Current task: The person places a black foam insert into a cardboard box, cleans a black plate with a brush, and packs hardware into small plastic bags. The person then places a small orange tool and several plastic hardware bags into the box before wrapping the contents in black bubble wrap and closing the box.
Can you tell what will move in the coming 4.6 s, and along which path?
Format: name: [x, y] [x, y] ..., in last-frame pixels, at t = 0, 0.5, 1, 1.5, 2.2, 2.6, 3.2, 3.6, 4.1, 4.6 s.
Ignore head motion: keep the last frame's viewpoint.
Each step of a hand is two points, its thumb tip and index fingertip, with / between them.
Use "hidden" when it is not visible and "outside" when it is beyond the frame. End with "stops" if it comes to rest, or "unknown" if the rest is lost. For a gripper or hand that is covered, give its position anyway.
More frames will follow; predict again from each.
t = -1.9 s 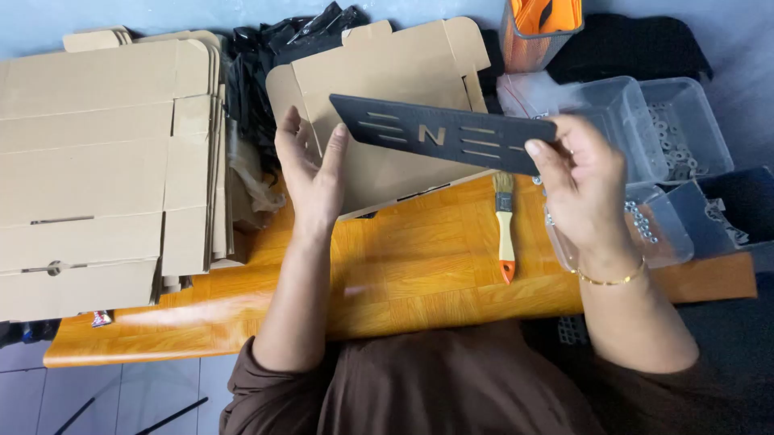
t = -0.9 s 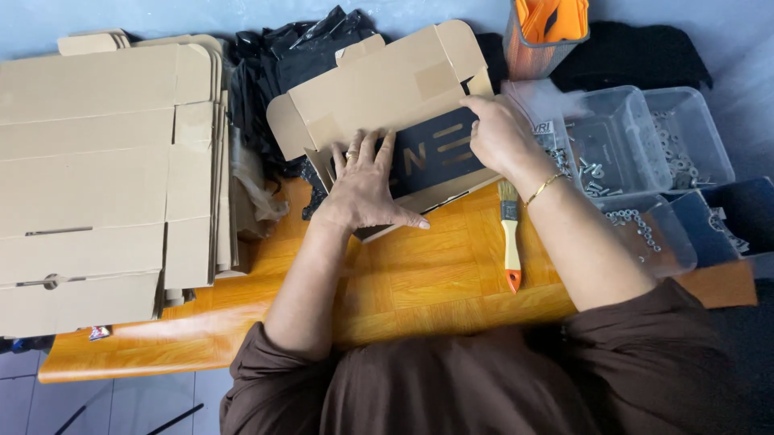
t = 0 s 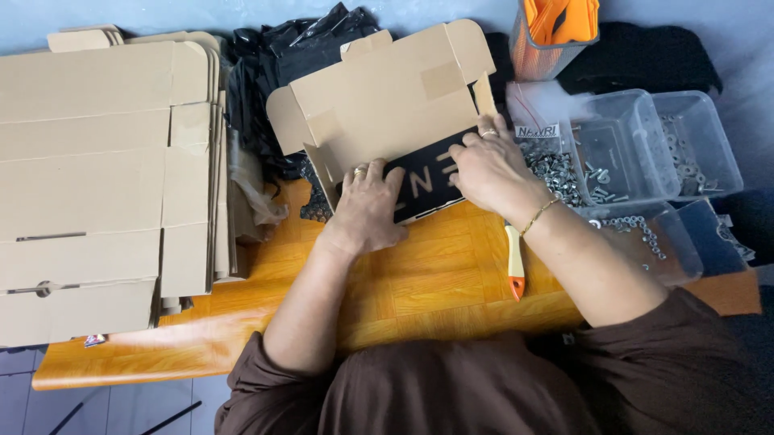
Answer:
black slotted plate with N cutout: [418, 182] [402, 182] [404, 180] [392, 194] [409, 214] stops
open cardboard box: [392, 137] [389, 136] [390, 135] [385, 146] [405, 162] stops
black foam sheet: [639, 57] [639, 57] [639, 57] [639, 57] [639, 57] [639, 57] [639, 57] [639, 57] [624, 60] [619, 64]
left hand: [404, 234]/[399, 173] [380, 234]/[384, 179] [385, 230]/[386, 184] [407, 247]/[398, 178] [433, 255]/[406, 184] [426, 209]/[402, 159] [420, 190]/[412, 163] stops
right hand: [451, 177]/[453, 152] [438, 214]/[442, 200] [436, 231]/[440, 206] [413, 231]/[417, 221] [424, 253]/[439, 245] [456, 244]/[459, 230] [649, 44]/[669, 29] [586, 58]/[638, 38] [664, 48]/[700, 52] [659, 61]/[689, 59]

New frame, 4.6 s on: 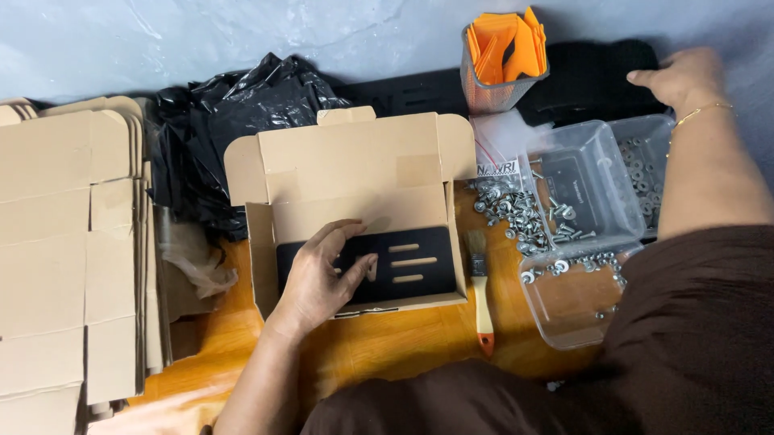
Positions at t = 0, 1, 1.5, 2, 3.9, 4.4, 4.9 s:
black foam sheet: [587, 79] [592, 79] [610, 75] [593, 79] hidden [572, 262] [453, 333]
left hand: [373, 256]/[364, 227] [374, 258]/[368, 230] [376, 261]/[369, 230] [377, 260]/[370, 230] [371, 262]/[359, 236] [405, 352]/[399, 289] [330, 351]/[324, 333]
right hand: [627, 76]/[658, 71] [654, 79]/[680, 89] [666, 67]/[698, 66] [651, 70]/[672, 84] unknown

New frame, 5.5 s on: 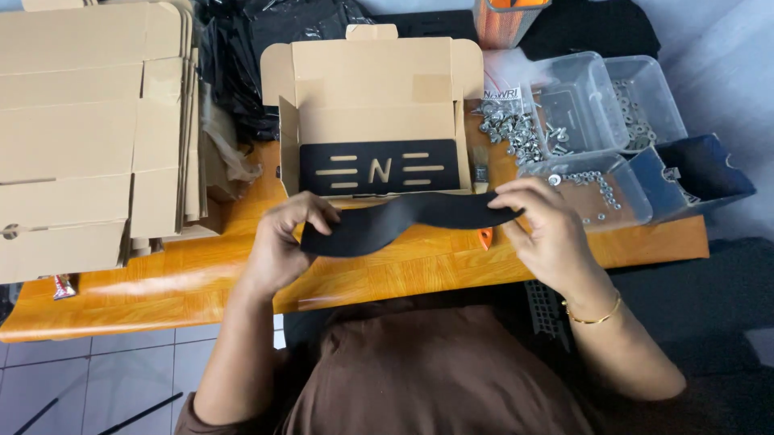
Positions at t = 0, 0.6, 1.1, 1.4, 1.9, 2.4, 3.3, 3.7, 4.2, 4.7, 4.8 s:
black foam sheet: [411, 215] [396, 233] [388, 236] [389, 250] [396, 235] [397, 235] [392, 231] [393, 232] [416, 212] [404, 233] [399, 233]
paintbrush with orange-tipped handle: [481, 186] [481, 188] [547, 218] [382, 233] [485, 225] [513, 202] [524, 246] [454, 230] [355, 234] [542, 223] [557, 232]
left hand: [331, 242]/[328, 236] [319, 267]/[331, 248] [338, 258]/[334, 227] [349, 253]/[340, 227] [351, 252]/[339, 232] [350, 251]/[338, 229] [353, 253]/[340, 217] [349, 255]/[341, 218] [337, 241]/[331, 204] [357, 252]/[340, 215] [358, 255]/[341, 218]
right hand: [503, 217]/[494, 206] [490, 225]/[488, 203] [566, 215]/[579, 208] [403, 231]/[404, 220] [486, 233]/[486, 222] [524, 193]/[528, 188] [535, 250]/[536, 244] [472, 235]/[467, 225] [368, 241]/[366, 230] [553, 215]/[554, 209] [565, 234]/[571, 226]

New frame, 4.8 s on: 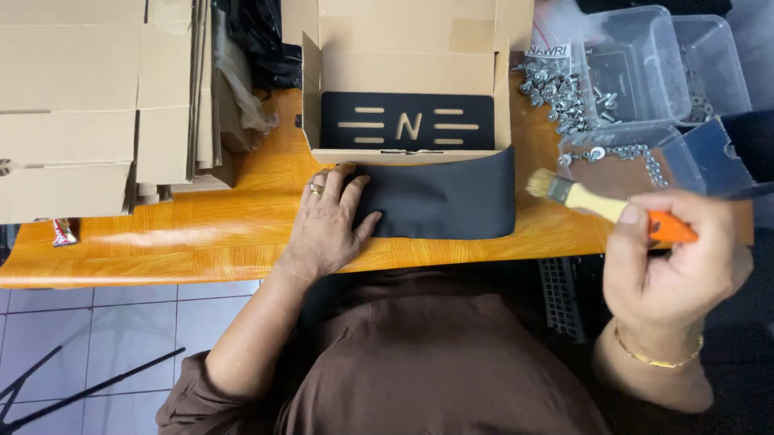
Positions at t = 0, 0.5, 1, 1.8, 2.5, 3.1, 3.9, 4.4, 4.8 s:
black foam sheet: [426, 201] [427, 200] [427, 217] [463, 234] [446, 200] [453, 192] [446, 200] [445, 197] [448, 194]
paintbrush with orange-tipped handle: [607, 208] [555, 183] [609, 202] [702, 222] [575, 217] [469, 222] [554, 179] [534, 200] [463, 233]
left hand: [380, 221]/[364, 180] [364, 244]/[362, 183] [351, 225]/[365, 192] [375, 223]/[393, 192] [376, 210]/[387, 165] [399, 212]/[400, 169] [389, 212]/[377, 189] [387, 212]/[391, 184] [398, 213]/[383, 187]
right hand: [624, 210]/[633, 201] [573, 182]/[579, 174] [638, 201]/[647, 196] [760, 237]/[759, 229] [597, 224]/[601, 217] [495, 230]/[499, 222] [576, 177]/[582, 168] [559, 202]/[562, 193] [487, 243]/[486, 233]

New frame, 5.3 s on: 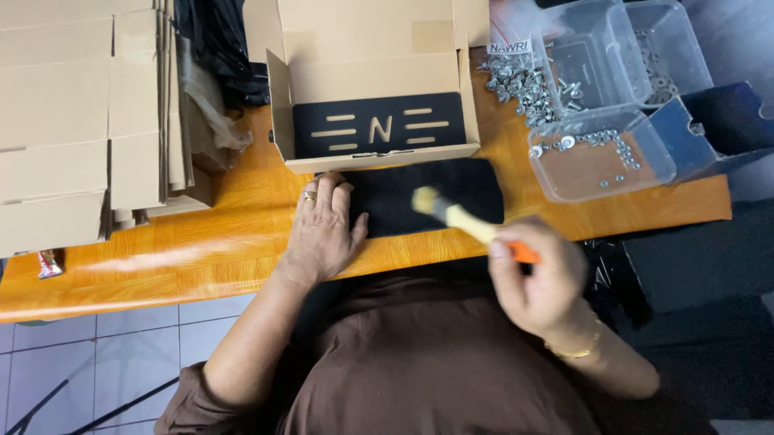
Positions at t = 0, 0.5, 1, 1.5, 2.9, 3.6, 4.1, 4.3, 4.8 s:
black foam sheet: [411, 198] [412, 201] [405, 206] [411, 195] [402, 199] [393, 206] [407, 158] [393, 82] [386, 111]
paintbrush with orange-tipped handle: [474, 226] [560, 202] [442, 196] [436, 220] [529, 170] [505, 175] stops
left hand: [365, 220]/[349, 194] [364, 222]/[349, 193] [356, 223]/[347, 188] [355, 223]/[348, 187] [345, 213]/[309, 184] [327, 213]/[315, 214] [297, 159]/[287, 162] [277, 95]/[249, 76] [306, 103]/[308, 76]
right hand: [495, 240]/[499, 232] [577, 202]/[578, 199] [469, 197]/[469, 188] [456, 233]/[453, 224] [532, 194]/[525, 186] [463, 226]/[493, 169] [525, 162]/[528, 168] [512, 75]/[536, 100] [451, 96]/[453, 67]

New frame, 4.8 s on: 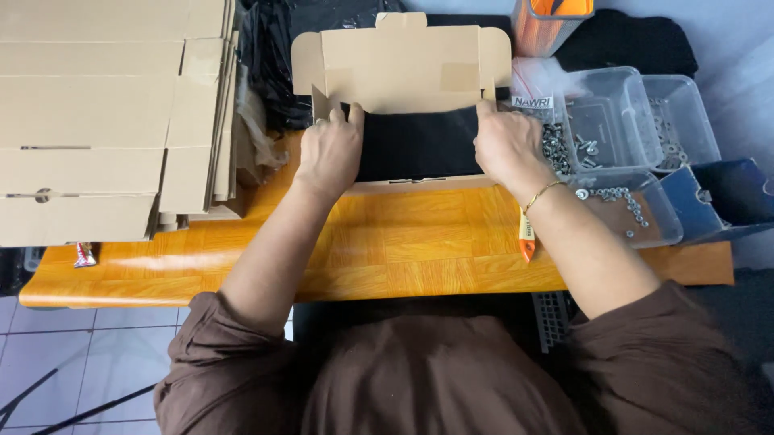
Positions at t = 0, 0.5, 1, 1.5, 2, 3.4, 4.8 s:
open cardboard box: [404, 106] [404, 106] [397, 47] [394, 46] [389, 51] [395, 81] [412, 64]
black foam sheet: [417, 145] [415, 149] [414, 155] [415, 159] [409, 160] stops
left hand: [345, 130]/[350, 106] [360, 160]/[366, 124] [388, 161]/[362, 139] [357, 168]/[360, 141] [353, 151]/[359, 148] [336, 182]/[348, 154] [395, 188]/[417, 156]
right hand: [479, 138]/[483, 111] [470, 122]/[466, 121] [468, 121]/[465, 130] [470, 114]/[466, 126] [464, 136]/[463, 140] [472, 180]/[478, 153] [422, 179]/[425, 146]

